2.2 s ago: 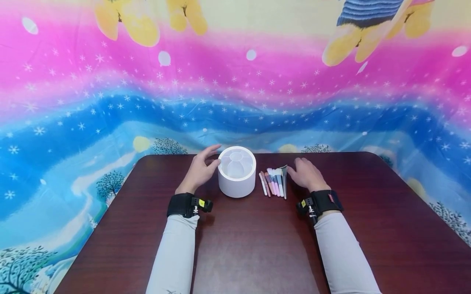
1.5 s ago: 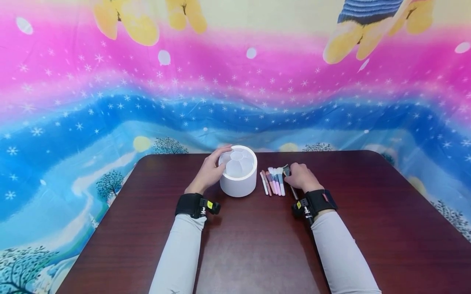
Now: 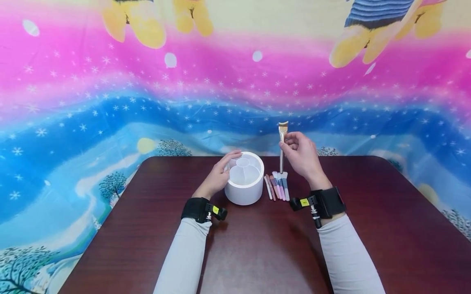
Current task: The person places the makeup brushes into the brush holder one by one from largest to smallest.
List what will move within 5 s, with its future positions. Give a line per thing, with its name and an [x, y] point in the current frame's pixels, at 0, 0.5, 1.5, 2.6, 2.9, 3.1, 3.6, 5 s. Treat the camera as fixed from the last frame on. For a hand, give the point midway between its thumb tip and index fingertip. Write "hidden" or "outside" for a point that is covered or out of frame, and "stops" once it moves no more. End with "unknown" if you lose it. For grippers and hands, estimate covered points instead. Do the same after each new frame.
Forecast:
large gold makeup brush: [282, 145] [277, 138] [271, 141] [262, 151] [259, 157] [257, 154] stops
right hand: [285, 140] [280, 134] [275, 138] [265, 153] [265, 154] [271, 151] [285, 151] [294, 182]

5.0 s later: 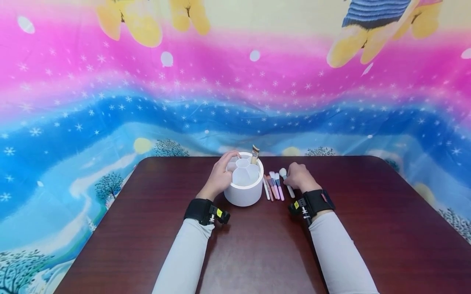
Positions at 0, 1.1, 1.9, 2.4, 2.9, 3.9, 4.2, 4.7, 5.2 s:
pale mint makeup brush: [287, 182] [284, 149] [279, 139] [268, 146] [261, 151] hidden hidden hidden hidden
right hand: [291, 182] [286, 147] [281, 139] [271, 145] [264, 154] [271, 149] [280, 149] [283, 170] [285, 183]

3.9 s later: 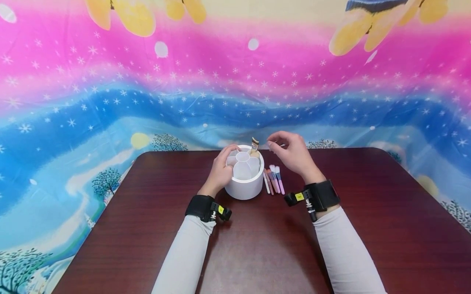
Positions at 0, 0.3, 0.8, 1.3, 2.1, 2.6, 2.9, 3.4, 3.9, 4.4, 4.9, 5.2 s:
pink makeup brush: [280, 180] [280, 180] [280, 180] [279, 180] [286, 174] [286, 163] [284, 160] [278, 155] [275, 144] [270, 144] [265, 147] [263, 150]
right hand: [271, 143] [280, 143] [284, 164] [286, 178] [290, 174] [292, 165] [287, 161] [279, 157] [277, 145] [272, 147] [267, 148] [265, 150]

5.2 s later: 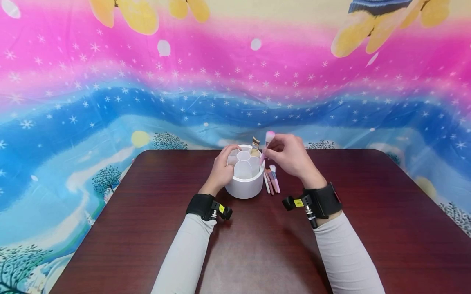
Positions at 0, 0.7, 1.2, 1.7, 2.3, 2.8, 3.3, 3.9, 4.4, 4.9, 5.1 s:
pink makeup brush: [265, 149] [263, 153] [253, 172] stops
light pink makeup brush: [275, 179] [275, 179] [275, 179] [275, 179] [275, 179] [275, 179] [276, 179] [279, 179] [281, 176] [280, 157] [278, 149]
right hand: [266, 150] [263, 156] [264, 157] [267, 153] [280, 159] [281, 167] [281, 176] [282, 178] [283, 174] [283, 158] [280, 149]

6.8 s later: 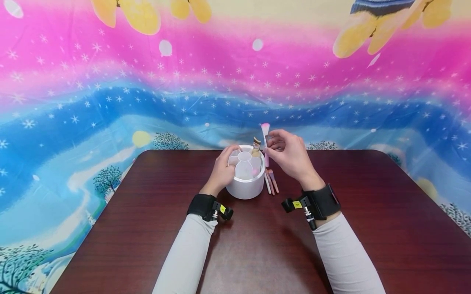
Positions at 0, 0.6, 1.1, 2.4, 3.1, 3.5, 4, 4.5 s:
light pink makeup brush: [266, 145] [261, 152] [262, 155] [258, 165] stops
small orange-tipped makeup brush: [274, 181] [274, 181] [274, 181] [274, 181] [281, 180] [284, 177] [280, 161] [279, 155]
right hand: [269, 143] [264, 153] [263, 156] [278, 175] [283, 183] [287, 179] [282, 163] [280, 156]

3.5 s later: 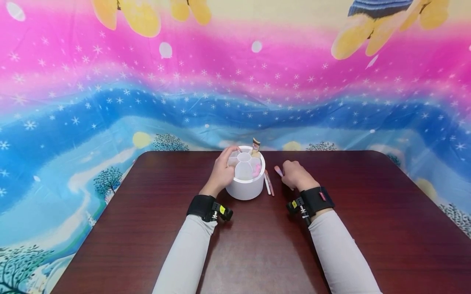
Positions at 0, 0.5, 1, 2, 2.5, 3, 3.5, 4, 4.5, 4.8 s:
small orange-tipped makeup brush: [283, 177] [280, 162] [278, 155] [272, 146] [263, 151] [256, 155] [251, 166] hidden hidden hidden
right hand: [287, 180] [282, 164] [280, 157] [274, 148] [265, 153] [258, 159] [255, 160] [266, 151] [275, 157] [275, 164]

